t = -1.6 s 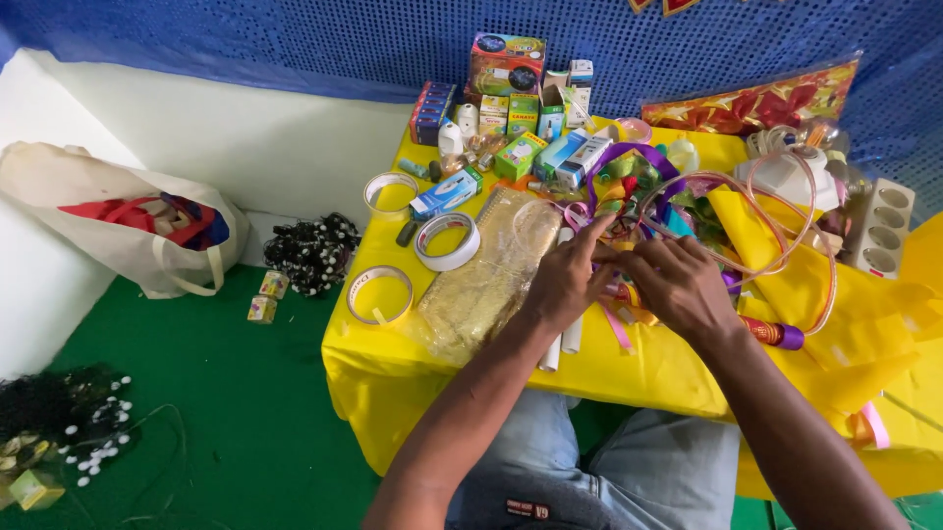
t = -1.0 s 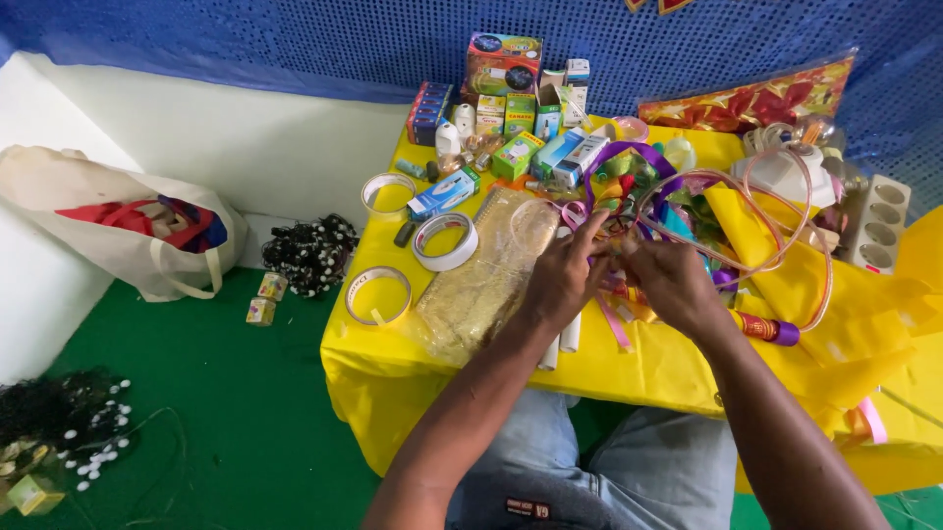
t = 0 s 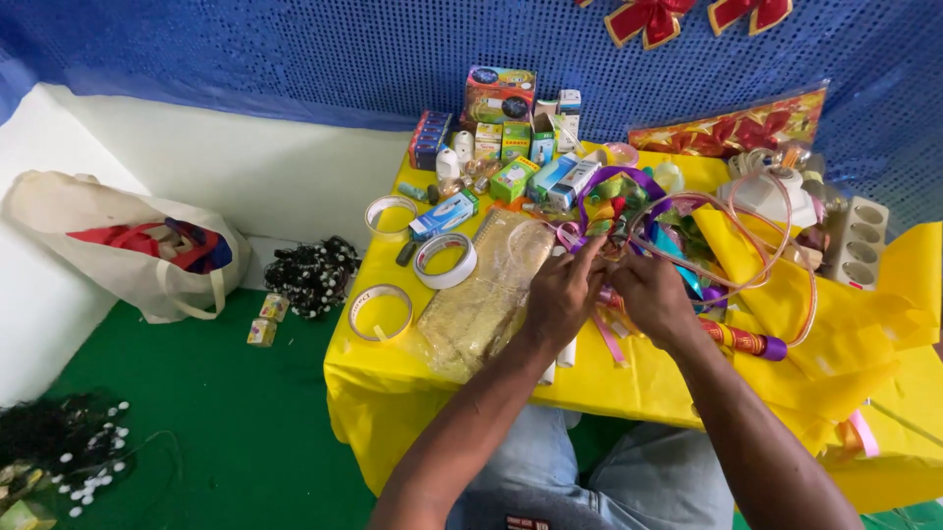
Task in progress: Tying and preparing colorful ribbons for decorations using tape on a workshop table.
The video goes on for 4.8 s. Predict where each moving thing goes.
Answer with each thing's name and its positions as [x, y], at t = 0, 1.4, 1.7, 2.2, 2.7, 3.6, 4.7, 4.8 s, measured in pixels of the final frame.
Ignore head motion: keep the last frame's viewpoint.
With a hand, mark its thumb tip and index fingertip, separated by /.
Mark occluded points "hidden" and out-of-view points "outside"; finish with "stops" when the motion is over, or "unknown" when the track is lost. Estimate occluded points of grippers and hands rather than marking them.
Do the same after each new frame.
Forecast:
yellow tape roll: [380, 314] [380, 314] [380, 314] [380, 314] [380, 314] [380, 314] [455, 256] [509, 244]
tangled bunch of colorful ribbons: [634, 230] [636, 230] [635, 229] [638, 229] [639, 229] [650, 216] [648, 222] [653, 225]
left hand: [603, 270]/[608, 234] [598, 275]/[604, 240] [605, 285]/[605, 256] [685, 381]/[704, 348] [689, 382]/[696, 375] [607, 306]/[613, 287] [476, 257]/[459, 245] [524, 236]/[506, 224]
right hand: [609, 273]/[607, 282] [613, 268]/[604, 291] [738, 195]/[704, 215] [804, 201]/[770, 211] [787, 208]/[766, 220] [715, 208]/[684, 231] [695, 222]/[671, 245] [688, 228]/[665, 246]

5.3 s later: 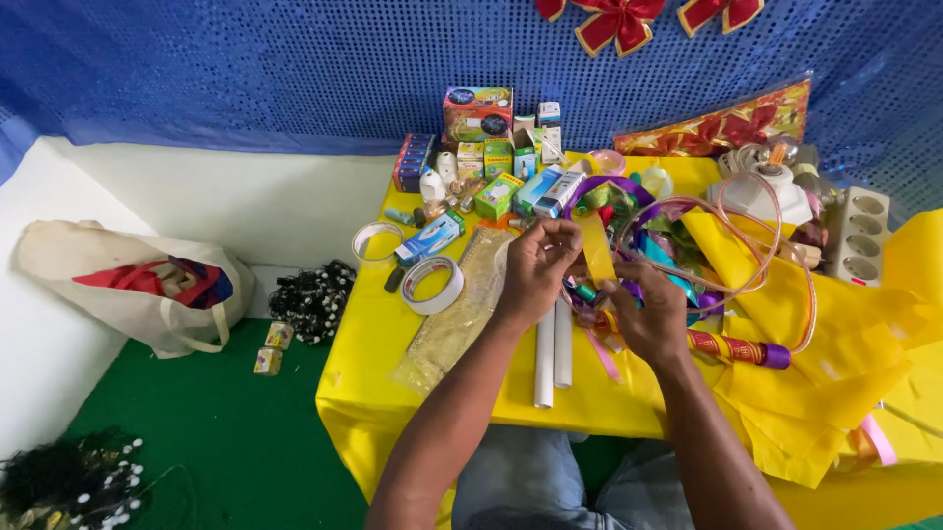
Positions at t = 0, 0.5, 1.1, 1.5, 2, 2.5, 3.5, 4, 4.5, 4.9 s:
yellow tape roll: [592, 250] [626, 259] [617, 259] [642, 269] [547, 348] stops
left hand: [580, 239]/[577, 232] [607, 271]/[605, 263] [609, 278]/[608, 282] [554, 236]/[560, 247] [564, 243]/[568, 252] [589, 268]/[591, 271] [559, 285]/[568, 273] [585, 279]/[588, 269] stops
right hand: [605, 282]/[608, 271] [654, 276]/[638, 270] [638, 277]/[630, 272] [649, 305]/[642, 300] [560, 378]/[559, 359] [593, 265]/[598, 259] [607, 271]/[608, 251] [596, 273]/[611, 234] [609, 268]/[628, 232] [606, 269]/[623, 234]

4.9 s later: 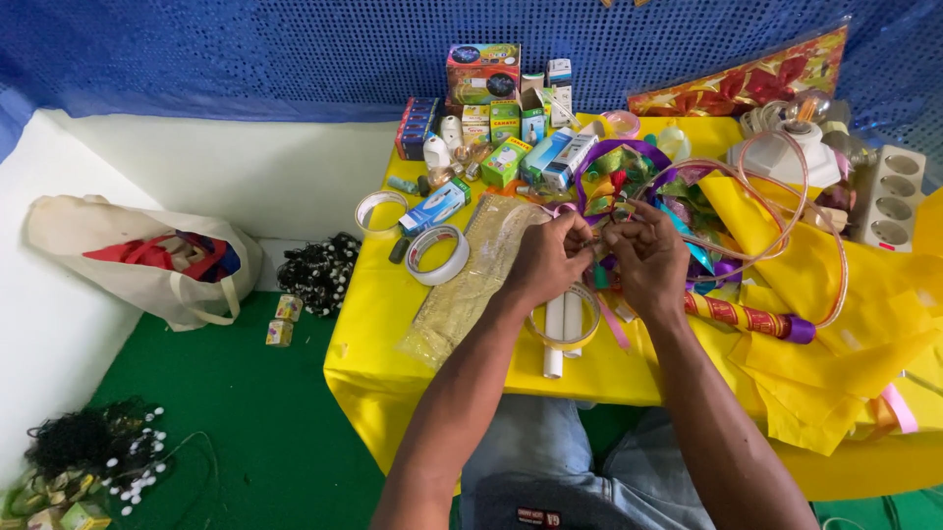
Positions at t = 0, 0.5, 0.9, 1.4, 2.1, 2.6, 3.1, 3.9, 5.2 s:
right hand: [615, 236]/[634, 197] [612, 236]/[612, 230] [602, 243]/[600, 234] [599, 249]/[596, 238] [620, 236]/[614, 235] [614, 237]/[611, 241] [627, 237]/[621, 238] stops

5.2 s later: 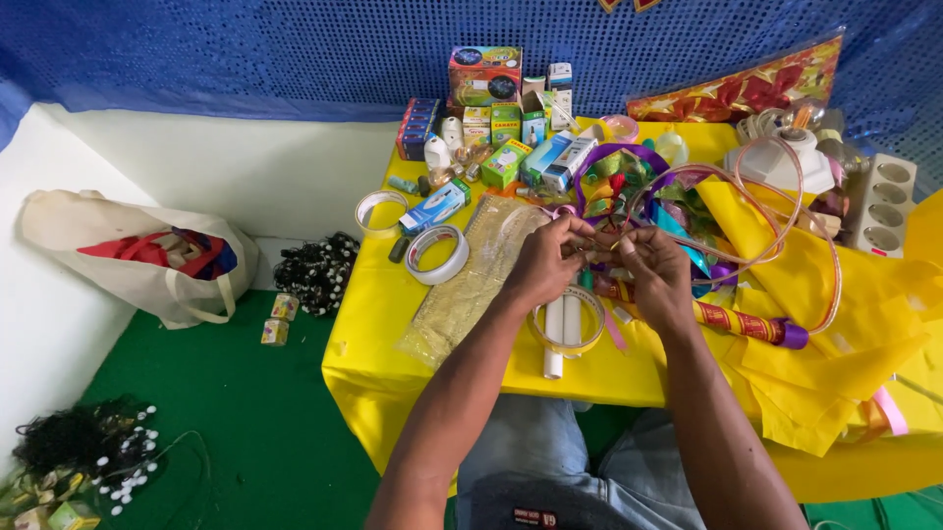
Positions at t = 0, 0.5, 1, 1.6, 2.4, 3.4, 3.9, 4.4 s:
left hand: [594, 258]/[593, 234] [589, 258]/[597, 237] [597, 262]/[591, 254] [599, 259]/[594, 250] [601, 259]/[593, 256] stops
right hand: [624, 241]/[619, 242] [622, 246]/[619, 247] [604, 248]/[604, 247] [603, 250]/[602, 252] [607, 251]/[595, 240] [602, 257]/[598, 246] stops

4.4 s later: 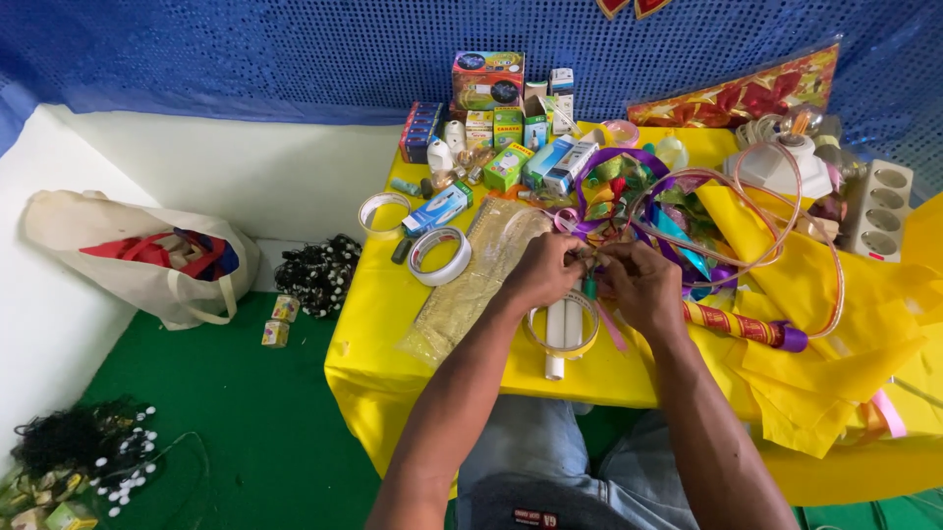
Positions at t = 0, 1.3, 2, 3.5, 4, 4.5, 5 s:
tangled bunch of colorful ribbons: [632, 215] [636, 219] [633, 218] [641, 213] [650, 203] [651, 183] [652, 187]
red and yellow striped stick: [704, 317] [704, 317] [704, 317] [677, 272] [680, 242] stops
left hand: [591, 264]/[591, 266] [590, 268]/[592, 269] [588, 266]/[591, 272] [602, 205]/[608, 210] [639, 133]/[643, 140] [645, 115]/[650, 124] [640, 117]/[643, 132]
right hand: [605, 259]/[599, 250] [607, 261]/[599, 250] [609, 266]/[596, 254] [626, 188]/[611, 188] [655, 129]/[644, 123] [657, 115]/[643, 116] [684, 100]/[674, 89]

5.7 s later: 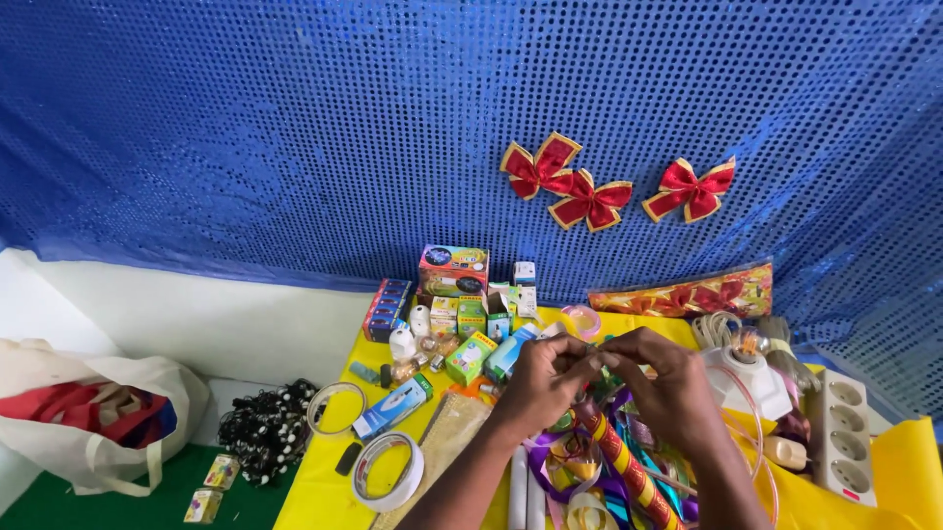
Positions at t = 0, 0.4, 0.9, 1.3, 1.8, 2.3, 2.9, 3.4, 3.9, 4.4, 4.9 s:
tangled bunch of colorful ribbons: [607, 433] [615, 434] [617, 436] [613, 433] [606, 437] [602, 433] [607, 432] [607, 439] [581, 418] [582, 416] [593, 414]
red and yellow striped stick: [631, 473] [638, 477] [640, 481] [639, 484] [635, 481] [630, 477] [637, 485] [640, 490] [609, 480] stops
left hand: [607, 364]/[605, 366] [613, 359]/[614, 356] [618, 373]/[616, 368] [617, 374]/[619, 365] [605, 369]/[607, 360] [598, 354]/[597, 349] [602, 357]/[599, 352] [598, 363]/[595, 355] [557, 340]/[549, 305] [495, 316]/[499, 294] [507, 513]/[530, 516]
right hand: [604, 361]/[598, 352] [618, 352]/[607, 352] [635, 362]/[615, 351] [629, 367]/[615, 359] [606, 357]/[604, 362] [603, 364]/[595, 365] [618, 343]/[608, 357] [611, 361]/[608, 362] [583, 373]/[583, 388] [564, 375]/[576, 383] [610, 354]/[616, 357]

